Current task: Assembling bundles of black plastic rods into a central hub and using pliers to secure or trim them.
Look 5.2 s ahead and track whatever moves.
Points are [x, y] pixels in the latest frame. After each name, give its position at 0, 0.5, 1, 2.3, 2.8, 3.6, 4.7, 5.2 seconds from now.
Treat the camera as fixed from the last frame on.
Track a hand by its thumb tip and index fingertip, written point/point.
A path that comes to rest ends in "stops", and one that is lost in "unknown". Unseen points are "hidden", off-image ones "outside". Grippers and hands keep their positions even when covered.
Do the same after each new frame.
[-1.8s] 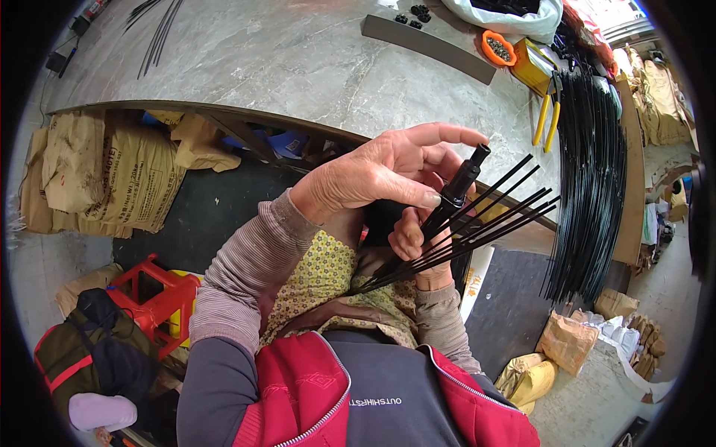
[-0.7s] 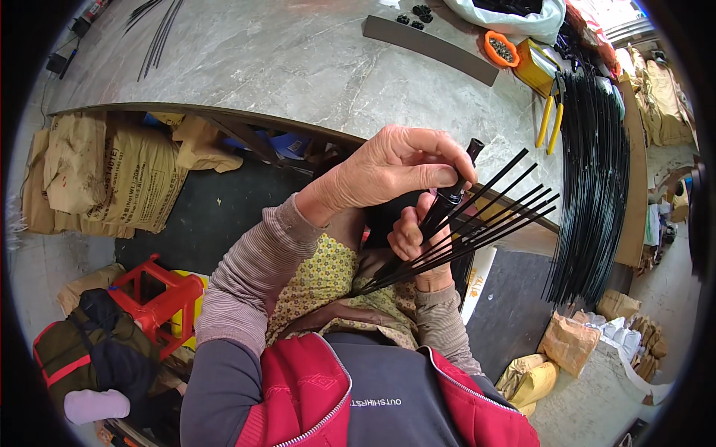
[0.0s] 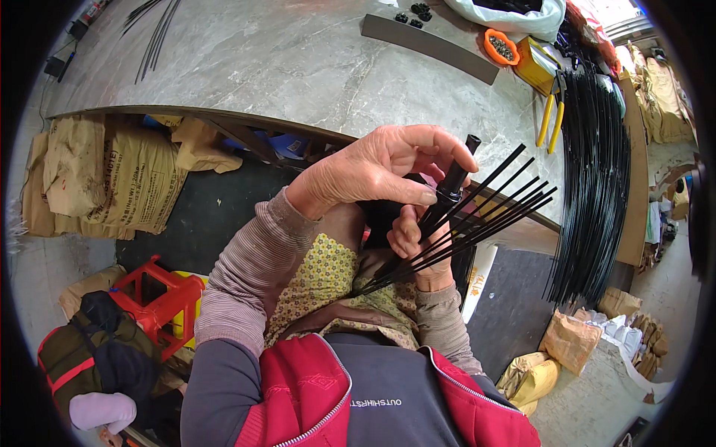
black rod bundle with central hub: [444, 217] [442, 214] [443, 214] [441, 217] [433, 218] [427, 221] stops
left hand: [436, 204]/[472, 165] [434, 203]/[467, 145] [449, 180]/[464, 135] [431, 202]/[462, 145] [419, 206]/[440, 174] [416, 211]/[438, 178] [428, 210]/[440, 170] [427, 216]/[437, 174]
right hand: [437, 200]/[415, 217] [436, 202]/[414, 220] [433, 201]/[423, 209] [429, 205]/[412, 218] [431, 222]/[404, 215] [424, 224]/[401, 216] [420, 219]/[399, 196] [424, 224]/[401, 201]

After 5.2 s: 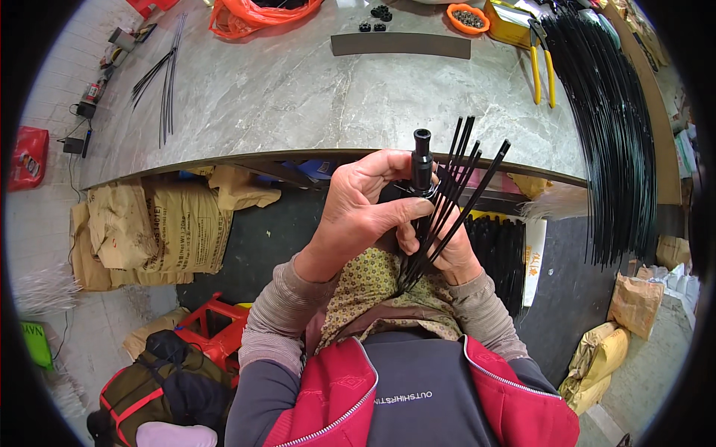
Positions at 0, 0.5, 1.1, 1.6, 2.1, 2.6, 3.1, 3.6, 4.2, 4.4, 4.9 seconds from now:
left hand: [424, 203]/[426, 161] [420, 204]/[423, 163] [415, 202]/[415, 159] [417, 198]/[418, 155] [422, 199]/[420, 156] [414, 191]/[426, 149] [421, 189]/[437, 153] [417, 191]/[431, 158] [403, 195]/[417, 164] [408, 195]/[420, 163] [416, 199]/[423, 165]
right hand: [431, 211]/[407, 195] [424, 214]/[408, 207] [424, 211]/[410, 204] [426, 211]/[409, 201] [435, 208]/[408, 193] [440, 202]/[414, 206] [442, 199]/[417, 205] [440, 203]/[415, 208] [434, 207]/[410, 222] [434, 204]/[409, 218] [431, 204]/[405, 197]

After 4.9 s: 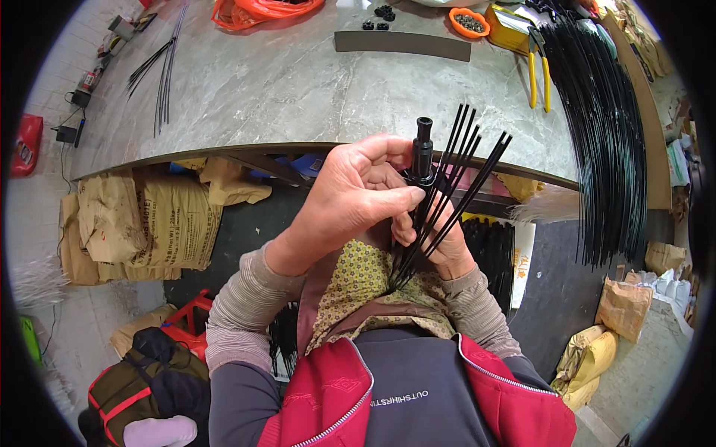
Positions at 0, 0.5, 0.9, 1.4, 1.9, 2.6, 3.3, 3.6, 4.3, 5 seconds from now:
black rod bundle with central hub: [428, 199] [425, 201] [423, 200] [414, 199] [358, 202] [321, 230] [320, 231] [321, 228] [328, 221] [329, 223]
left hand: [416, 193]/[423, 160] [414, 198]/[415, 159] [412, 198]/[411, 157] [406, 192]/[402, 153] [350, 200]/[338, 157] [322, 224]/[299, 178] [314, 221]/[302, 180] [316, 219]/[300, 174] [320, 214]/[301, 178] [323, 215]/[306, 175]
right hand: [429, 201]/[403, 193] [421, 206]/[399, 191] [416, 207]/[401, 198] [418, 205]/[392, 193] [377, 202]/[361, 202] [339, 241]/[344, 235] [340, 241]/[348, 235] [341, 236]/[347, 231] stops

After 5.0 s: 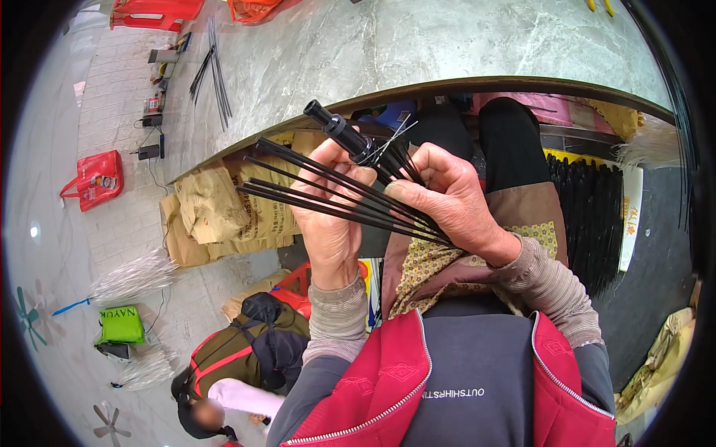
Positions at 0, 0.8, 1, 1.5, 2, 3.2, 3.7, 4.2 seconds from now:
black rod bundle with central hub: [377, 180] [375, 180] [377, 179] [383, 178] [395, 170] [382, 178] [366, 186] [358, 188]
left hand: [365, 172]/[342, 134] [366, 174]/[346, 133] [370, 179]/[355, 134] [373, 174]/[362, 131] [386, 163]/[379, 123] [386, 191]/[363, 152] [373, 191]/[359, 174] [366, 195]/[347, 174]
right hand: [396, 190]/[407, 184] [404, 184]/[411, 181] [408, 179]/[409, 185] [411, 181]/[412, 182] [422, 178]/[413, 171] [406, 191]/[412, 187] [393, 208]/[398, 197] [397, 200]/[400, 197]

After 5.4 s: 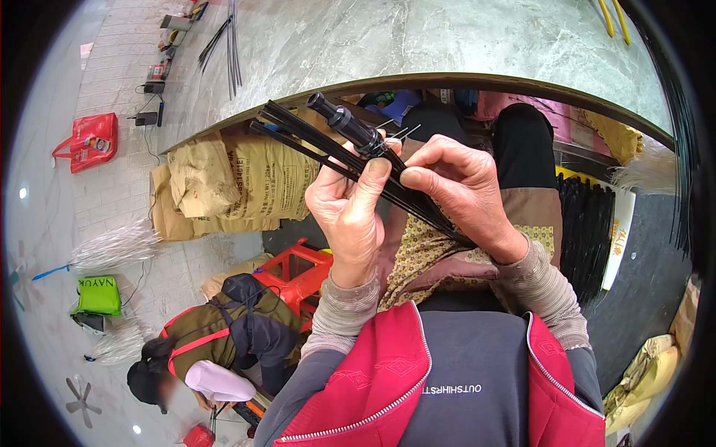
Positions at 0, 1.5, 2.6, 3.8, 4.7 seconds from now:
left hand: [383, 160]/[369, 135] [389, 168]/[373, 139] [383, 159]/[373, 132] [386, 157]/[376, 136] [387, 155]/[386, 131]
right hand: [406, 178]/[408, 171] [403, 148]/[397, 136] [411, 171]/[416, 167] [401, 174]/[409, 162] [406, 165]/[421, 160]

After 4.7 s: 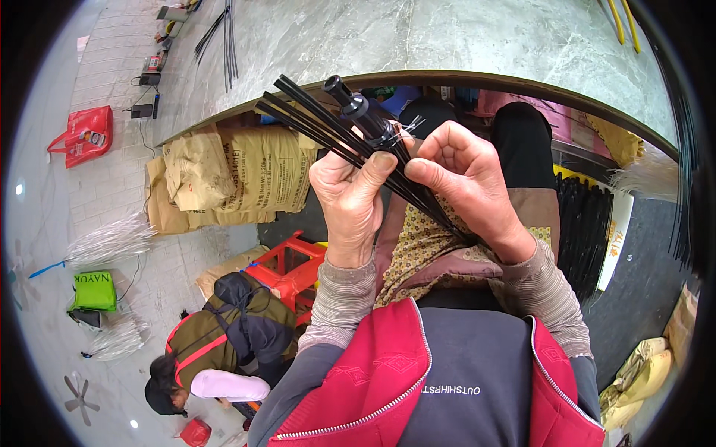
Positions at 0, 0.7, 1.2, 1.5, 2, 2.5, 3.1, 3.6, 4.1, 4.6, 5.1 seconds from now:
black rod bundle with central hub: [383, 151] [371, 155] [365, 158] [368, 157] [367, 158] [371, 161] [372, 156] [368, 147] [382, 156] [387, 163] [394, 167]
yellow-handled pliers: [622, 19] [622, 19] [622, 19] [622, 19] [622, 19] [622, 19] [622, 19] hidden [580, 32] [452, 182] [458, 184]
left hand: [390, 157]/[388, 130] [386, 158]/[378, 135] [383, 157]/[377, 137] [386, 160]/[376, 136] [386, 162]/[379, 138] [391, 163]/[386, 139] [392, 160]/[390, 140] [391, 156]/[388, 134] [402, 162]/[399, 137] [405, 171]/[403, 144] [415, 178]/[410, 149]
right hand: [409, 166]/[424, 161] [400, 169]/[418, 159] [411, 165]/[416, 147] [406, 151]/[405, 119] [410, 148]/[415, 144] [411, 151]/[423, 145] [425, 142]/[424, 146] unknown

